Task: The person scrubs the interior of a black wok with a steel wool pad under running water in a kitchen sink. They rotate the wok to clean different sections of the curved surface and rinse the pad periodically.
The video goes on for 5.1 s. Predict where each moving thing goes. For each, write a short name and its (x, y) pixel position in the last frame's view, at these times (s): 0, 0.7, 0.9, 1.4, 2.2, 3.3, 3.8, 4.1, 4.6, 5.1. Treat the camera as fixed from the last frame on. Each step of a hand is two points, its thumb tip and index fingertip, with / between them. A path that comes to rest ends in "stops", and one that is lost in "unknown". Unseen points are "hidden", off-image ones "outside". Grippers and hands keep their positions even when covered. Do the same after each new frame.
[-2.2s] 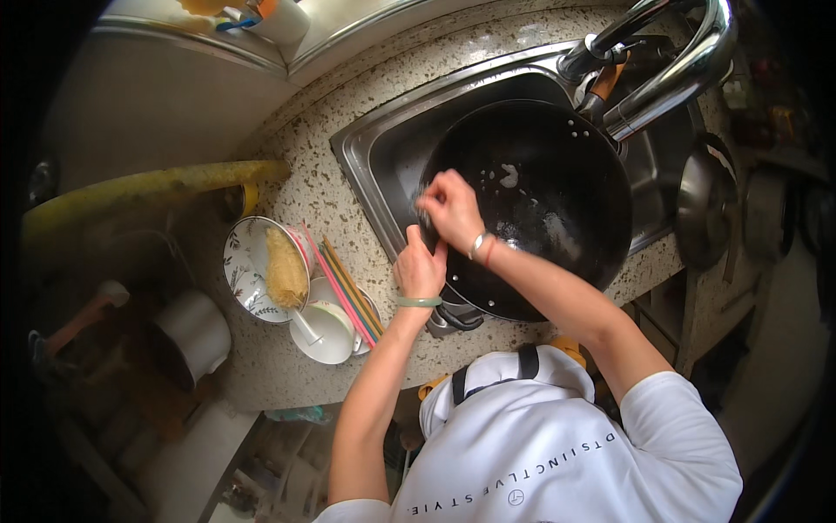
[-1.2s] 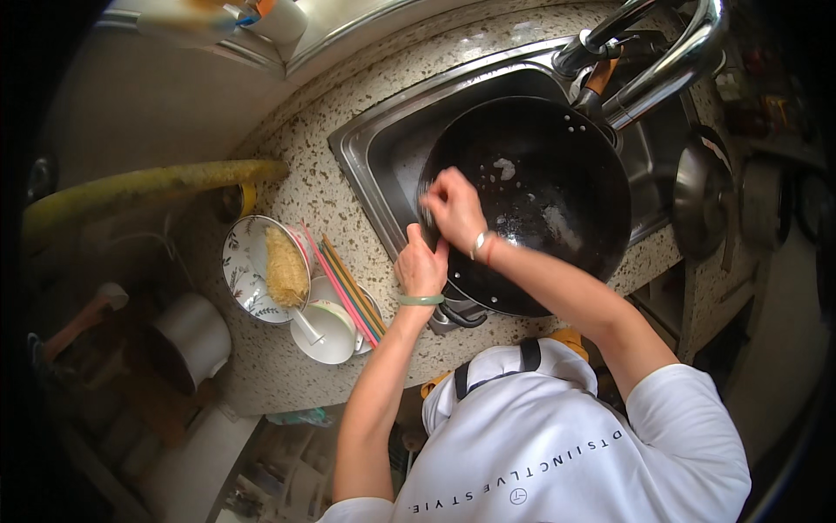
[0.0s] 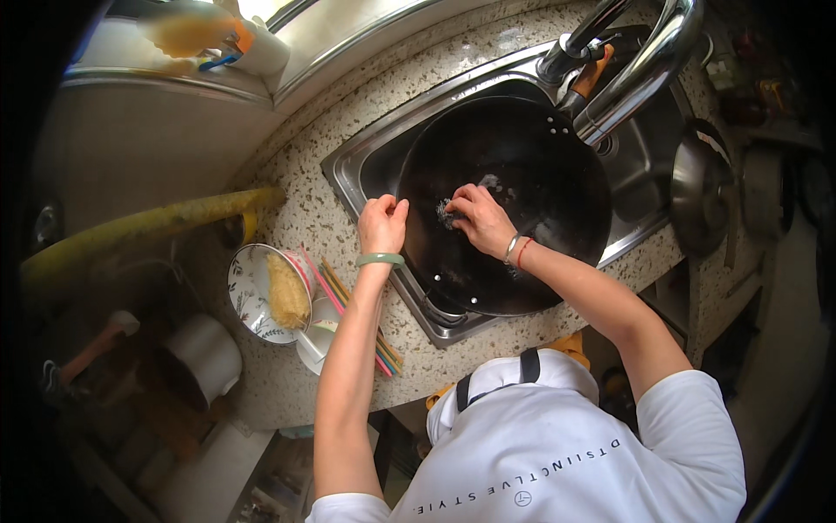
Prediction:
black wok: (504, 205) (504, 206) (507, 207) (513, 215) (515, 217) (516, 218) (516, 218) (516, 217) stops
steel wool pad: (448, 213) (415, 155) (422, 135) (432, 138) (428, 150) (455, 125) (425, 152) (476, 116) (468, 133) (500, 110)
left hand: (407, 196)/(397, 201) (417, 193)/(411, 174) (422, 201)/(416, 181) (425, 210)/(423, 195) (428, 218)/(421, 198) (432, 218)/(425, 199) (429, 219)/(423, 202) (430, 220)/(423, 201) (421, 213)/(414, 195) (425, 214)/(419, 197)
right hand: (459, 220)/(454, 207) (418, 168)/(422, 156) (425, 137)/(431, 132) (431, 147)/(438, 144) (426, 159)/(434, 156) (454, 129)/(460, 128) (429, 159)/(437, 156) (481, 120)/(485, 113) (478, 134)/(483, 128) (506, 112)/(511, 109)

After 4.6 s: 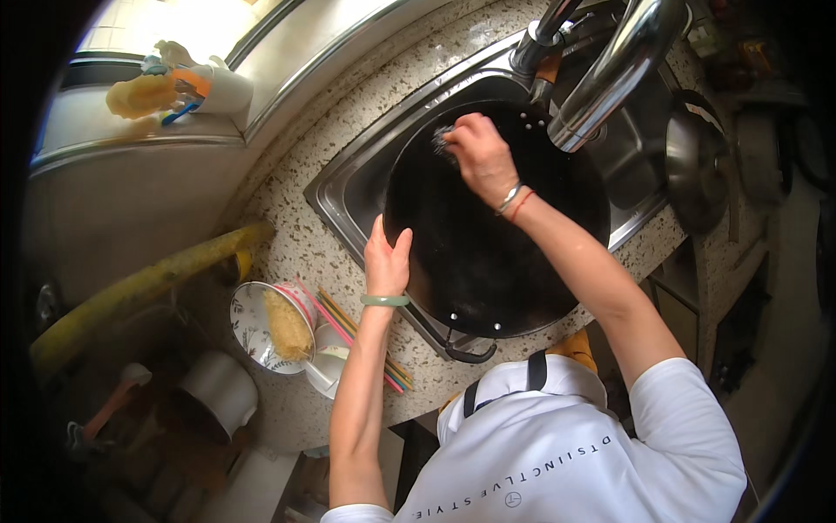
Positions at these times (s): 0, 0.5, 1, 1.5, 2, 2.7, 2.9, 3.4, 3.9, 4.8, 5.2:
steel wool pad: (443, 141) (473, 111) (490, 100) (501, 109) (498, 101) (419, 146) (503, 98) (504, 110) (473, 105) (535, 107) (530, 109)
right hand: (454, 140)/(458, 134) (480, 113)/(484, 108) (488, 100)/(493, 97) (496, 110)/(498, 111) (496, 111)/(500, 107) (432, 142)/(435, 140) (496, 101)/(500, 101) (503, 109)/(507, 108) (483, 98)/(487, 99) (539, 112)/(540, 108) (537, 113)/(535, 106)

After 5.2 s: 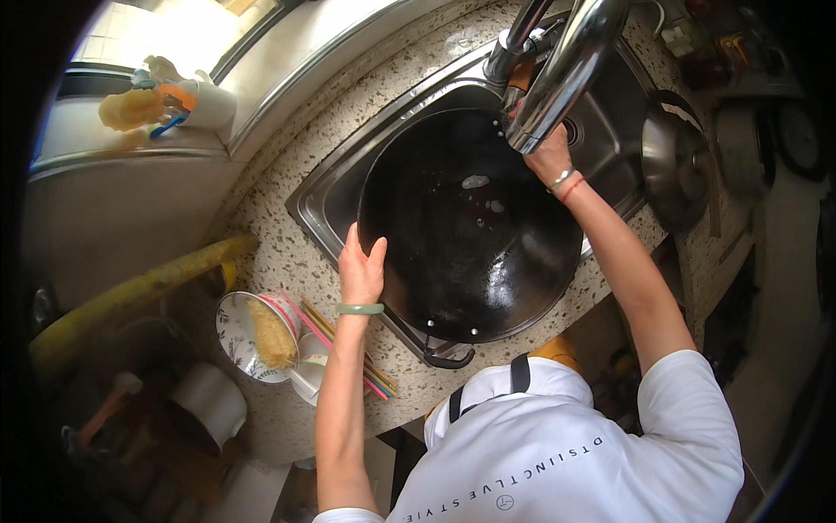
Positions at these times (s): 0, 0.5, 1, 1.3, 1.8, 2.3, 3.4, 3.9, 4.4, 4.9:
steel wool pad: (506, 118) (482, 113) (459, 108) (489, 119) (465, 108) (452, 109) (433, 123) (490, 109) (509, 106) (509, 122)
right hand: (513, 121)/(510, 114) (487, 111)/(490, 110) (469, 105)/(473, 106) (495, 109)/(496, 103) (469, 104)/(474, 93) (459, 104)/(463, 94) (443, 110)/(444, 113) (493, 120)/(497, 116) (514, 114)/(518, 109) (512, 109)/(511, 103)

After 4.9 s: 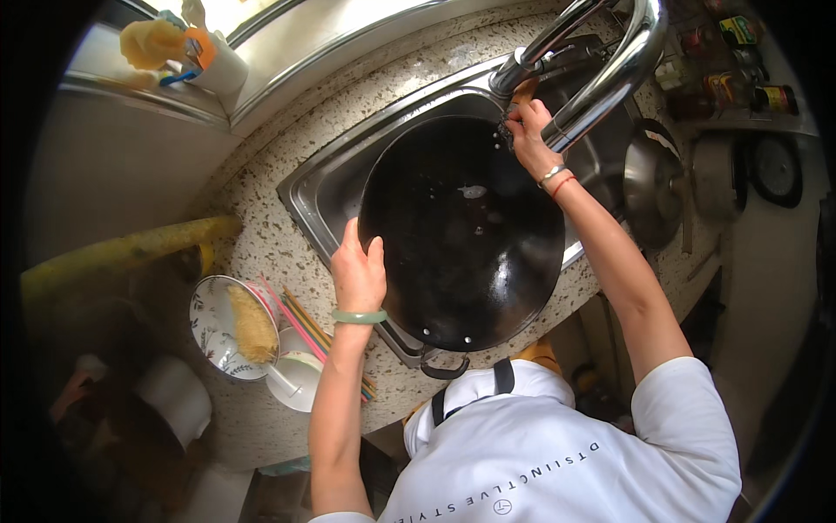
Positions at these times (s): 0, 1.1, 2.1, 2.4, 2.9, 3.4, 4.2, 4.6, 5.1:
black wok: (462, 231) (461, 230) (450, 211) (449, 214) (453, 222) (455, 226) (457, 226) (460, 228) (464, 229)
steel wool pad: (506, 133) (509, 125) (523, 124) (434, 162) (386, 220) (411, 186) (412, 181) (432, 181) (417, 220)
left hand: (378, 238)/(366, 215) (380, 233)/(360, 210) (359, 198)/(338, 180) (361, 200)/(346, 191) (366, 221)/(349, 208) (368, 225)/(352, 213) (371, 228)/(359, 220) (372, 230)/(362, 220) (381, 252)/(366, 221)
right hand: (509, 121)/(510, 116) (507, 114)/(510, 111) (523, 128)/(527, 121) (436, 164)/(440, 160) (402, 206)/(402, 205) (412, 189)/(414, 187) (413, 182)/(416, 179) (432, 182)/(437, 177) (419, 226)/(418, 222)

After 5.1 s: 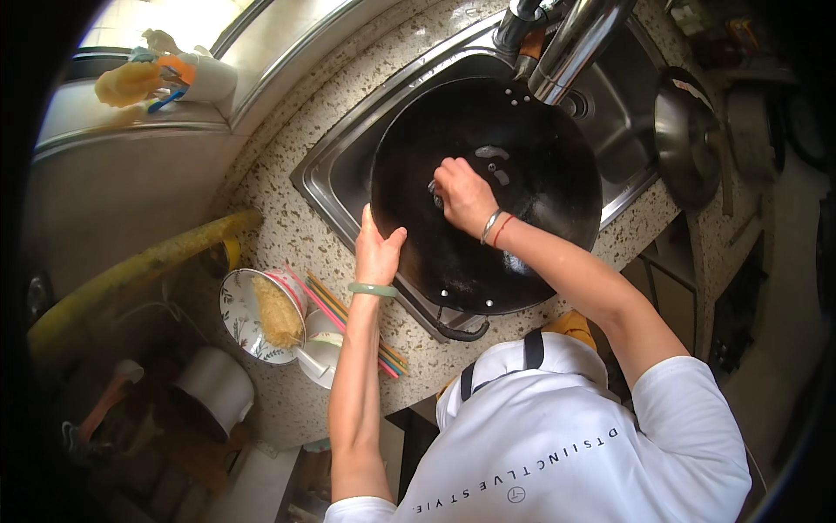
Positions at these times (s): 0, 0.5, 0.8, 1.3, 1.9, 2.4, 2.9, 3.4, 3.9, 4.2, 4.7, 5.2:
steel wool pad: (436, 191) (420, 238) (429, 215) (450, 211) (451, 222) (439, 185) (443, 236) (440, 177) (440, 225) (438, 199) (443, 219) (453, 184)
left hand: (402, 228)/(385, 197) (400, 227)/(384, 201) (401, 228)/(385, 203) (402, 226)/(387, 203) (416, 239)/(395, 213) stops
right hand: (438, 197)/(437, 193) (432, 225)/(431, 222) (442, 207)/(439, 205) (461, 210)/(457, 209) (457, 219)/(455, 218) (446, 188)/(447, 187) (446, 223)/(449, 219) (444, 179)/(446, 178) (444, 206)/(447, 205) (445, 189)/(448, 189) (445, 217)/(444, 207) (468, 205)/(459, 186)

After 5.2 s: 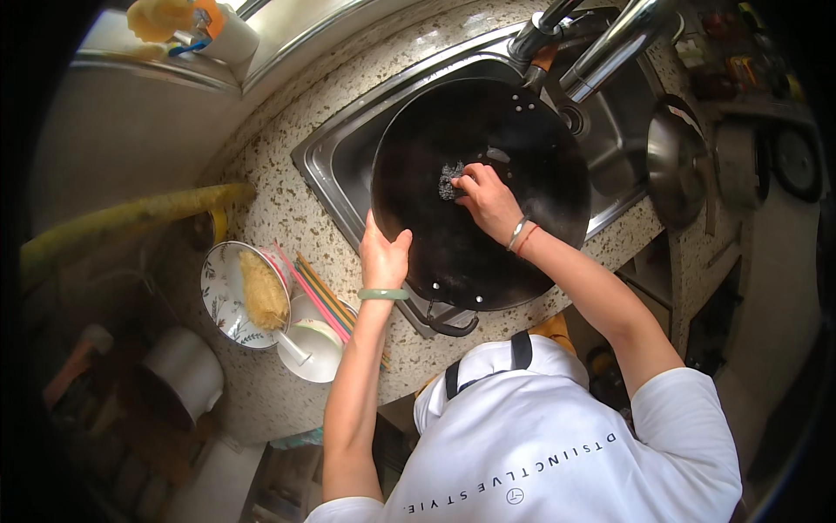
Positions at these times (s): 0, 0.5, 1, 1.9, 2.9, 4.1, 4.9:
steel wool pad: (451, 182) (434, 225) (434, 188) (428, 215) (437, 163) (439, 168) (426, 204)
right hand: (462, 204)/(456, 184) (442, 225)/(446, 218) (438, 201)/(444, 197) (433, 207)/(439, 202) (455, 184)/(447, 176) (444, 179)/(448, 170) (442, 198)/(439, 195)

